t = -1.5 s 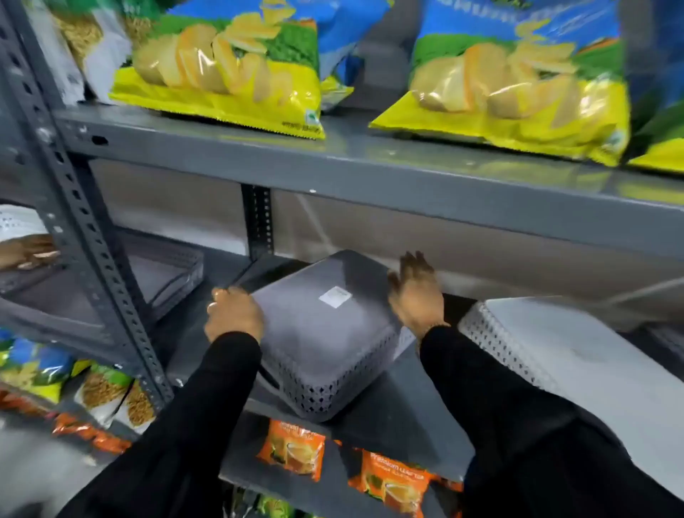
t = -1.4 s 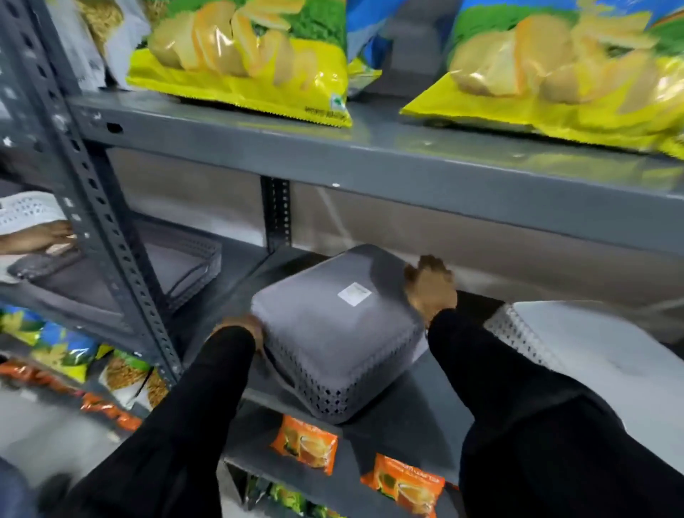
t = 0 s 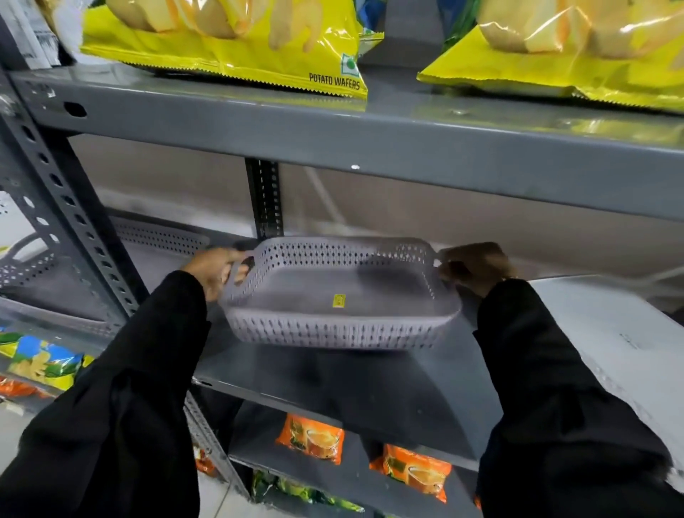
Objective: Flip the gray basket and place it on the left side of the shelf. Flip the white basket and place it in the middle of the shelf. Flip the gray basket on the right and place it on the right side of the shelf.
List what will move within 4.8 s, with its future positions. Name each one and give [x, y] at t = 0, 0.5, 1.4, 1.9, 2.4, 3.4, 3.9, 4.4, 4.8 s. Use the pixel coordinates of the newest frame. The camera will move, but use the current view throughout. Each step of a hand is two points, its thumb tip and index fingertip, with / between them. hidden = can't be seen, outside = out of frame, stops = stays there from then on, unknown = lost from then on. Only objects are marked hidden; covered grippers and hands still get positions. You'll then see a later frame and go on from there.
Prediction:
gray plastic basket: [340, 295] [338, 336] [305, 308] stops
white plastic basket: [615, 358] [615, 358] [625, 384] [589, 368] [575, 323] [557, 382] [591, 414] stops
left hand: [244, 255]/[255, 256] [236, 302]/[237, 292] [519, 275]/[535, 278] [541, 252]/[507, 269] [498, 248]/[478, 258] [477, 344]/[453, 314] [666, 311]/[658, 316] outside outside
right hand: [444, 252]/[443, 268] [452, 332]/[455, 337] outside outside outside outside outside outside outside

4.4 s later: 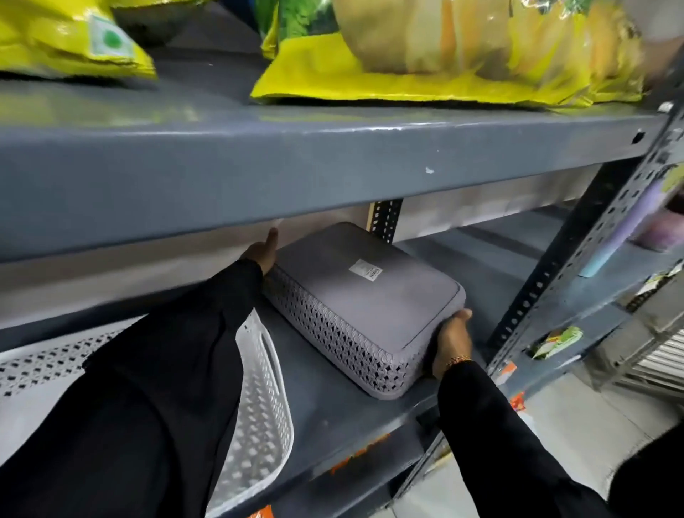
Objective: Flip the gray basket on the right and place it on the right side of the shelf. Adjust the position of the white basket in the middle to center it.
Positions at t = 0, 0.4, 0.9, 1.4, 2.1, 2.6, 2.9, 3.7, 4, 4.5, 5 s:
white plastic basket: [139, 417] [139, 417] [139, 417] [139, 417] [119, 437] [117, 426] [119, 401] [118, 374] [116, 394] [111, 442] [105, 444]
gray plastic basket: [363, 304] [372, 256] [368, 309] [380, 341] [370, 350] [357, 346] [349, 333] [326, 305] [333, 320] [355, 358] [359, 358]
left hand: [276, 227]/[272, 260] [251, 225]/[264, 237] [267, 287]/[279, 281] [280, 316]/[258, 324] outside outside outside outside outside outside outside
right hand: [463, 304]/[435, 322] [479, 232]/[453, 241] [442, 272]/[447, 275] [386, 287]/[414, 278] [259, 354]/[270, 338] [257, 352]/[264, 350] [252, 337]/[266, 337] [237, 313]/[252, 315] [245, 332]/[260, 330] [256, 370]/[269, 365] [245, 366]/[259, 356]

